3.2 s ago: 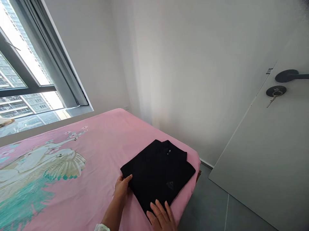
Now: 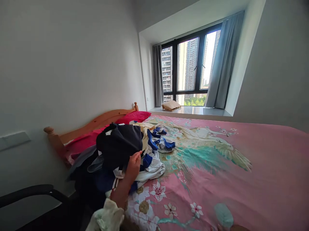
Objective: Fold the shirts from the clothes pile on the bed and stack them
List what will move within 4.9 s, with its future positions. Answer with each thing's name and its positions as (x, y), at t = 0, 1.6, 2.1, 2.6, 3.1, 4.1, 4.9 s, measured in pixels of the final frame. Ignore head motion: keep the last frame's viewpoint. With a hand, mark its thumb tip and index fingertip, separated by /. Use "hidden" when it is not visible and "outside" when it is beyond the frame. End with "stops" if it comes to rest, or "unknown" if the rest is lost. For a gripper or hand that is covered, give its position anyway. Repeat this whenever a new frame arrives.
black sleeveless vest with round logo: (120, 145) hidden outside outside outside outside hidden

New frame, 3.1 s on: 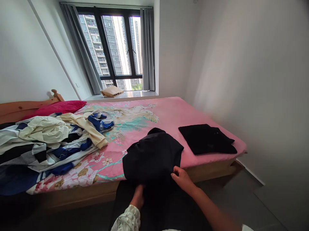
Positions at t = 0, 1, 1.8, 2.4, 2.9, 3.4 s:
black sleeveless vest with round logo: (154, 160) (157, 164) (156, 180) (157, 189) stops
right hand: (173, 174)/(176, 176) (183, 174)/(185, 176) (188, 193)/(178, 184) (196, 210)/(189, 210) unknown

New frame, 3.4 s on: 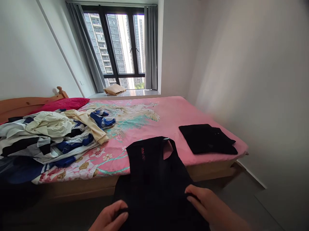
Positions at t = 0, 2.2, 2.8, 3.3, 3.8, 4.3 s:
black sleeveless vest with round logo: (154, 183) (135, 207) (133, 208) (133, 213) (137, 213) (139, 196)
right hand: (189, 197)/(187, 201) (172, 200)/(173, 202) (171, 199)/(168, 199) (174, 194)/(169, 194) (176, 197)/(169, 190) (180, 184)/(174, 180)

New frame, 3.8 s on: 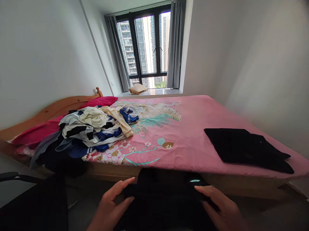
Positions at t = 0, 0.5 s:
black sleeveless vest with round logo: (164, 202) (168, 187)
left hand: (132, 197)/(134, 181) (135, 171)/(136, 168)
right hand: (204, 200)/(197, 190) (211, 187)/(204, 181)

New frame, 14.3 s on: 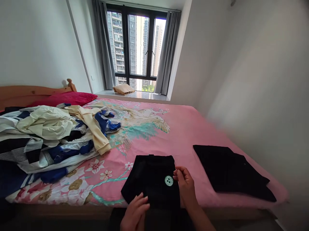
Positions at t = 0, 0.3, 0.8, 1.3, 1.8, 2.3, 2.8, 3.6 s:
black sleeveless vest with round logo: (152, 183) (154, 181) (154, 181) (152, 181) (158, 173) (167, 205) (210, 182) (224, 169)
right hand: (177, 170)/(174, 168) (163, 175)/(161, 168) (182, 178)/(180, 172) (184, 176)/(182, 173) (191, 171)/(189, 166) (176, 188)/(168, 165) (220, 166)/(224, 169) (237, 162)/(236, 163)

